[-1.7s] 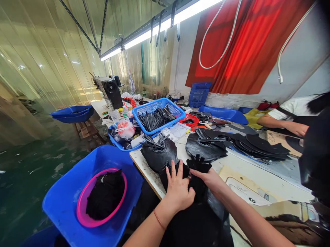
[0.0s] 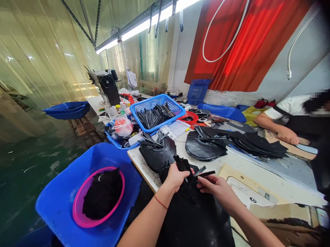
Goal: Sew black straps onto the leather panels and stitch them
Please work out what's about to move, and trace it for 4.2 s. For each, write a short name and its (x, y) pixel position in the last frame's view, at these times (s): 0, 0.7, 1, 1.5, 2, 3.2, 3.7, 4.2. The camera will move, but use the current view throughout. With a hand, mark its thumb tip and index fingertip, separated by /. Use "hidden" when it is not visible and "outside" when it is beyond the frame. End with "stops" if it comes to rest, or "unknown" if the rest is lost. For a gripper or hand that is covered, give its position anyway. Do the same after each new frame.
stack of black leather panels with straps: (195, 214) (192, 213) (192, 212) (192, 212) (194, 216) (200, 207) (184, 199) (193, 208)
black leather panel with straps: hidden hidden hidden hidden hidden (213, 151) (238, 214) outside
left hand: (193, 174)/(190, 168) (192, 170)/(190, 166) (191, 171)/(189, 166) (191, 170)/(189, 166) (191, 170)/(184, 157) (184, 179)/(179, 160) (173, 223)/(163, 211) (192, 224)/(183, 209)
right hand: (196, 176)/(196, 179) (192, 174)/(191, 172) (187, 173)/(191, 173) (189, 174)/(193, 175) (202, 171)/(202, 172) (235, 125)/(246, 131) unknown

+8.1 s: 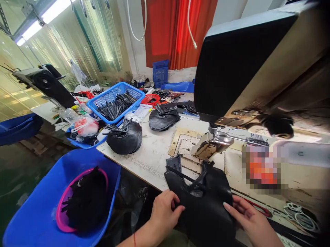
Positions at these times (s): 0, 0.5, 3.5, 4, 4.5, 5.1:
stack of black leather panels with straps: (87, 202) (87, 202) (87, 202) (90, 202) (89, 199) (117, 224)
black leather panel with straps: (202, 206) (205, 208) (167, 171) stops
left hand: (182, 209)/(180, 205) (182, 210)/(180, 205) (111, 185)/(108, 177) (79, 207)/(75, 209) unknown

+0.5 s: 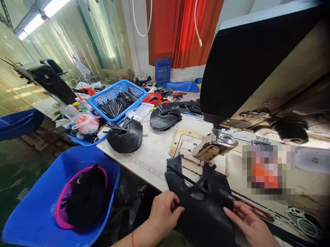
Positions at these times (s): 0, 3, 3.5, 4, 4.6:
stack of black leather panels with straps: (87, 199) (87, 199) (88, 199) (87, 197) (115, 223)
black leather panel with straps: (204, 209) (166, 171) stops
left hand: (180, 210)/(178, 206) (109, 183)/(107, 175) (77, 205)/(72, 206) unknown

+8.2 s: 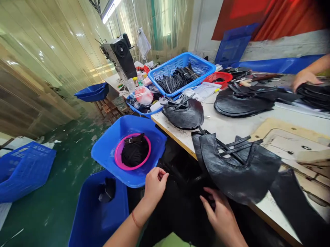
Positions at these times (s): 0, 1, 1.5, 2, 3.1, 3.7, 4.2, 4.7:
black leather panel with straps: hidden (177, 213) (175, 212) (218, 203) (239, 179) (239, 179) hidden hidden
black leather panel with straps: hidden hidden hidden hidden (183, 216) (173, 214) (229, 216) (252, 186)
left hand: (166, 174)/(166, 178) (172, 187)/(171, 183) (172, 184)/(172, 187) (216, 167)/(215, 171) (184, 194)/(180, 191) (174, 183)/(175, 183) (210, 166)/(203, 158) (164, 175)/(165, 180)
right hand: (202, 198)/(203, 192) (180, 192)/(180, 186) (179, 193)/(179, 185) (233, 174)/(235, 168) (190, 193)/(189, 190) (185, 194)/(188, 180) unknown

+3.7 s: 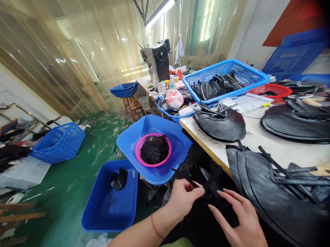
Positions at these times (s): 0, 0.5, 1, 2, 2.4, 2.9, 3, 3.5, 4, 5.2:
black leather panel with straps: (201, 220) (294, 240) (323, 224) (323, 224) (323, 224) hidden hidden hidden hidden hidden
black leather panel with straps: hidden hidden hidden (212, 226) (208, 223) outside (329, 246) outside stops
black leather panel with straps: hidden hidden hidden hidden hidden hidden hidden hidden (199, 226) (208, 224)
left hand: (206, 190)/(205, 191) (267, 182)/(253, 172) (190, 179)/(189, 185) (216, 196)/(212, 189) (214, 183)/(207, 179) (272, 173)/(253, 159) (257, 160)/(248, 150) (203, 205)/(204, 203) (206, 199)/(207, 200) (215, 190)/(210, 183)

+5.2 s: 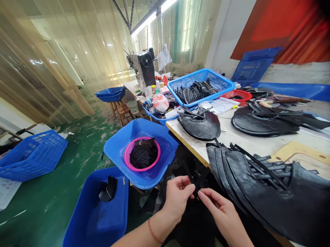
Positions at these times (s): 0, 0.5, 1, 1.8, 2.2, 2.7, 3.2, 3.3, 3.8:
black leather panel with straps: (195, 220) (219, 221) (285, 201) (285, 201) (285, 201) hidden hidden hidden hidden
black leather panel with straps: hidden hidden hidden (191, 219) (191, 214) (234, 208) (284, 202) stops
left hand: (197, 185)/(193, 180) (200, 172)/(194, 165) (180, 190)/(181, 193) (196, 187)/(195, 188) (192, 171)/(187, 177) (204, 160)/(200, 150) (176, 190)/(175, 189) (184, 196)/(183, 193) (189, 194)/(188, 194)

